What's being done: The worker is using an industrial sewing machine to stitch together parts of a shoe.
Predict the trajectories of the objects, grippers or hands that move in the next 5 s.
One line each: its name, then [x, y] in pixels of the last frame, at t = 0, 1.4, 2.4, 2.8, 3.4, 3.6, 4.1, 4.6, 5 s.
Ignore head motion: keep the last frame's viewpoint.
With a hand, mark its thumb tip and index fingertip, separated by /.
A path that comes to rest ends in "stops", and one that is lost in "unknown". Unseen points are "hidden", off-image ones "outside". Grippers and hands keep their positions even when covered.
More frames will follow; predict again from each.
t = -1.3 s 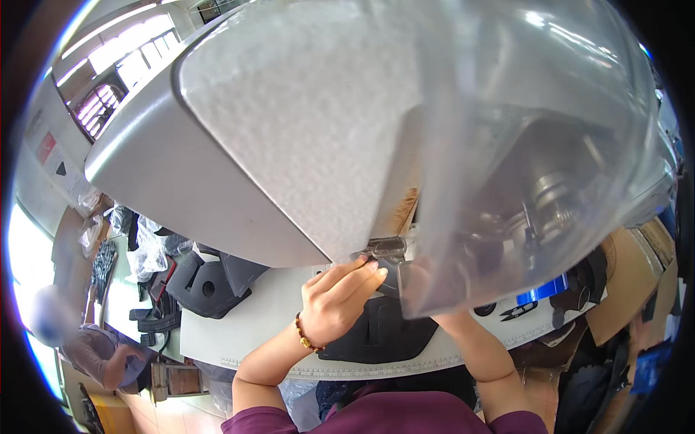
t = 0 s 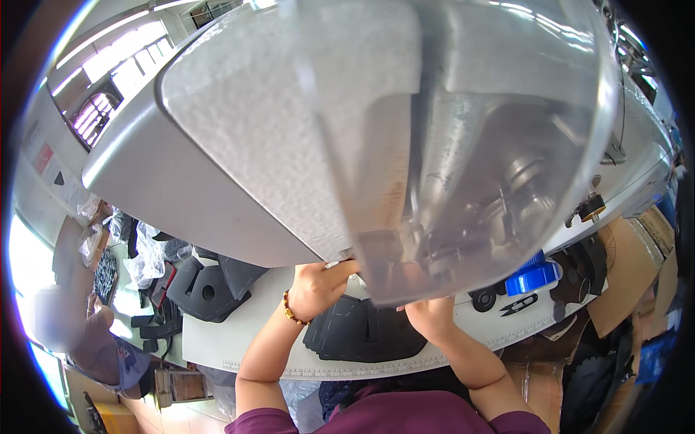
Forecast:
dark grey shoe panel with round badge: [380, 284] [503, 287] [405, 370] [251, 280] [263, 266] stops
dark grey shoe panel with round hole: [364, 329] [364, 329] [364, 329] [364, 329] [388, 326] [394, 329] [385, 334] [354, 330] [349, 337]
round black badge: hidden hidden hidden hidden [443, 244] [448, 249] [424, 302] [386, 330] [421, 314]
left hand: [340, 269]/[362, 261] [404, 333]/[415, 316] [380, 369]/[406, 343] [232, 299]/[247, 280] [366, 347]/[331, 303] [367, 349]/[335, 304] [332, 329]/[337, 316] [386, 378]/[388, 328] [359, 361]/[365, 338]
right hand: [391, 287]/[397, 285] [537, 304]/[542, 287] [456, 353]/[460, 337] [437, 308]/[436, 299] [440, 251]/[455, 236] [449, 258]/[457, 242] [439, 295]/[437, 292] [397, 317]/[400, 319] [417, 298]/[415, 306]

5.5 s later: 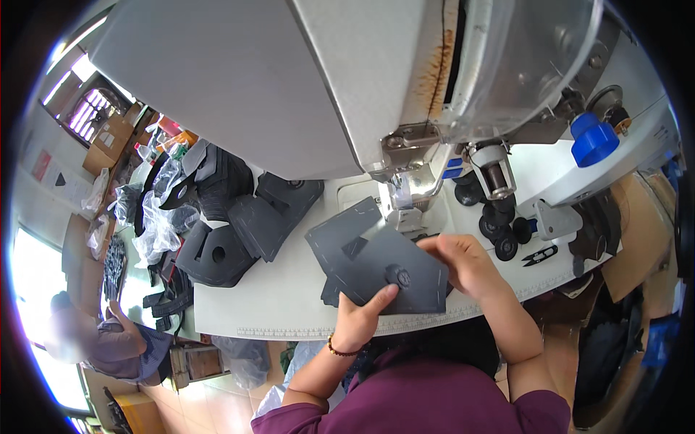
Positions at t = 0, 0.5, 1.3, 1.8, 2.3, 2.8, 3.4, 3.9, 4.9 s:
left hand: [396, 287]/[389, 267] [397, 290]/[386, 258] [395, 292]/[382, 259] [401, 300]/[386, 262] [401, 304]/[388, 266] [395, 303]/[382, 267] [395, 302]/[381, 268] [395, 298]/[379, 263] unknown
right hand: [432, 252]/[417, 253] [417, 269]/[417, 242] [421, 277]/[419, 255] [414, 279]/[418, 259] [412, 283]/[409, 267] [408, 284]/[403, 266] [407, 286]/[401, 264] [419, 287]/[408, 260] [409, 282]/[409, 260]

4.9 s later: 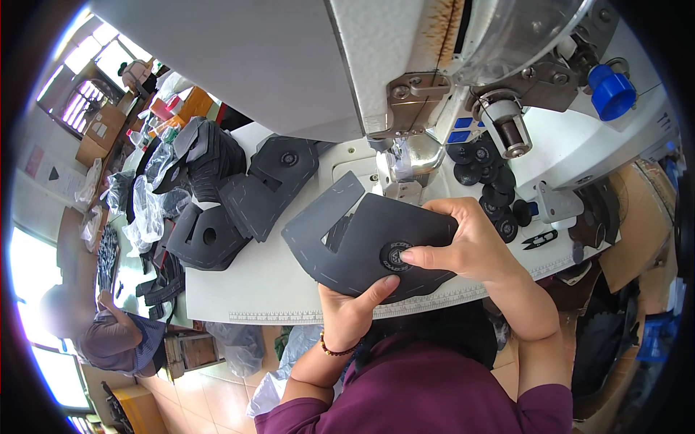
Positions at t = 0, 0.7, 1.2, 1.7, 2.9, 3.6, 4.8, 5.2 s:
dark grey shoe panel with round hole: [367, 239] [367, 238] [365, 236] [365, 236] [414, 199] [414, 197] [382, 172] [404, 192]
right hand: [410, 259]/[409, 236] [411, 258]/[410, 237] [408, 255]/[409, 236] [407, 256]/[412, 237] [429, 189]/[434, 182] [426, 190]/[437, 181] [448, 166]/[453, 152] [438, 165]/[439, 157]

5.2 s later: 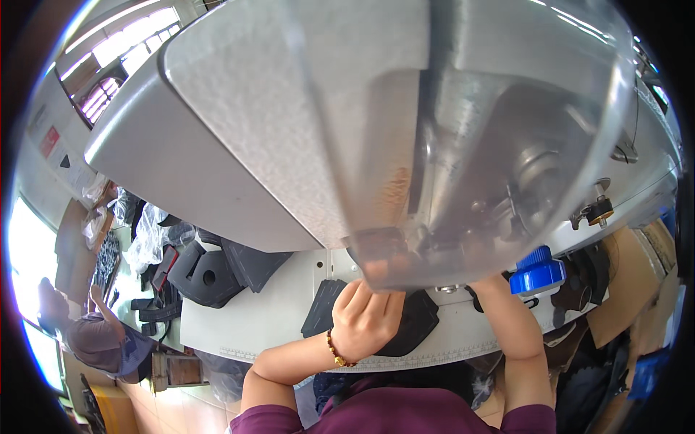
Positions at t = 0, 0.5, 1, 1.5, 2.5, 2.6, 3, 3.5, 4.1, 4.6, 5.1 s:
dark grey shoe panel with round hole: [386, 269] [371, 252] [397, 269] [383, 274] [365, 258] [364, 258] [364, 256] [396, 271] [407, 271] [419, 282] [417, 272]
left hand: [390, 297]/[391, 291] [384, 284]/[392, 268] [368, 278]/[388, 263] [350, 273]/[379, 255] [390, 289]/[392, 275] [390, 287]/[391, 274] [384, 281]/[393, 266] [372, 276]/[386, 264] [380, 282]/[393, 260] [385, 291]/[385, 282] [384, 290]/[391, 270]
right hand: [421, 245]/[424, 235] [420, 263]/[418, 249] [417, 263]/[418, 255] [396, 260]/[400, 265] [420, 241]/[422, 233] [421, 242]/[424, 233] [419, 241]/[426, 232] [408, 242]/[417, 229] [437, 225]/[448, 213] [417, 242]/[422, 233] [427, 251]/[429, 236]

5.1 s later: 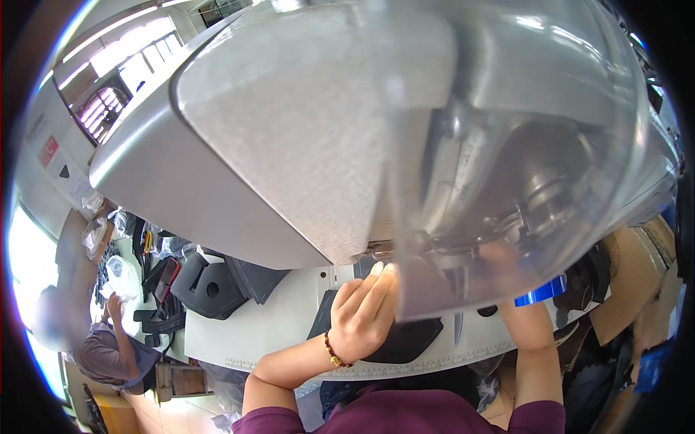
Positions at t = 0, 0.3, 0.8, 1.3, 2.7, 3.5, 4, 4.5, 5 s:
dark grey shoe panel with round hole: [418, 280] [407, 282] [402, 295] [420, 306] [408, 304] [406, 320] [377, 268] [377, 264] [390, 305]
left hand: [387, 299]/[393, 279] [381, 289]/[392, 273] [368, 287]/[385, 269] [388, 296]/[394, 290] [373, 295]/[394, 274] [379, 300]/[388, 291] [379, 308]/[389, 290] [383, 297]/[395, 279] [376, 289]/[392, 275]
right hand: [427, 258]/[428, 243] [418, 251]/[419, 233] [423, 265]/[426, 240] [421, 254]/[422, 239] [420, 258]/[422, 245] [424, 239]/[434, 220] [440, 255]/[450, 238] [441, 247]/[449, 230] [424, 262]/[430, 246]

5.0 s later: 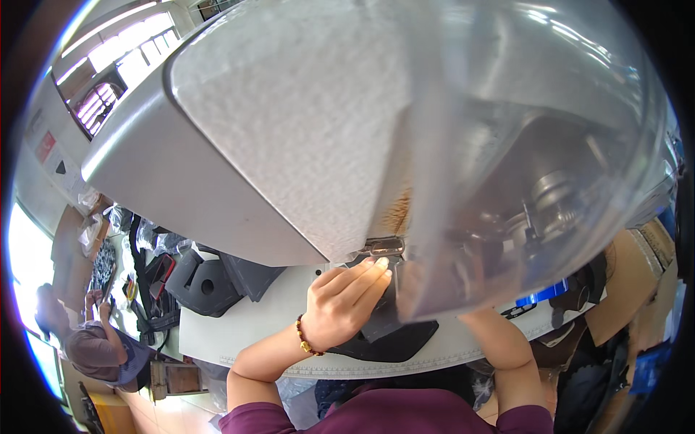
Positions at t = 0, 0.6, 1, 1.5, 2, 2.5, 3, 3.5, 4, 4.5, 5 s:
dark grey shoe panel with round hole: [384, 304] [376, 300] [369, 308] [370, 314] [367, 316] [373, 294] [362, 263] [334, 286] [336, 277] [346, 270] [389, 284]
left hand: [370, 288]/[387, 274] [352, 286]/[369, 276] [363, 295]/[381, 277] [370, 294]/[380, 276] [366, 295]/[381, 279] [357, 281]/[378, 269] [380, 306]/[385, 289] [381, 300]/[394, 273] [381, 307]/[388, 291] [380, 291]/[386, 273] [370, 292]/[378, 275]
right hand: [418, 261]/[425, 245] [409, 265]/[418, 256] [426, 244]/[434, 232] [417, 261]/[425, 239] [412, 269]/[415, 235] [411, 274]/[420, 270] unknown

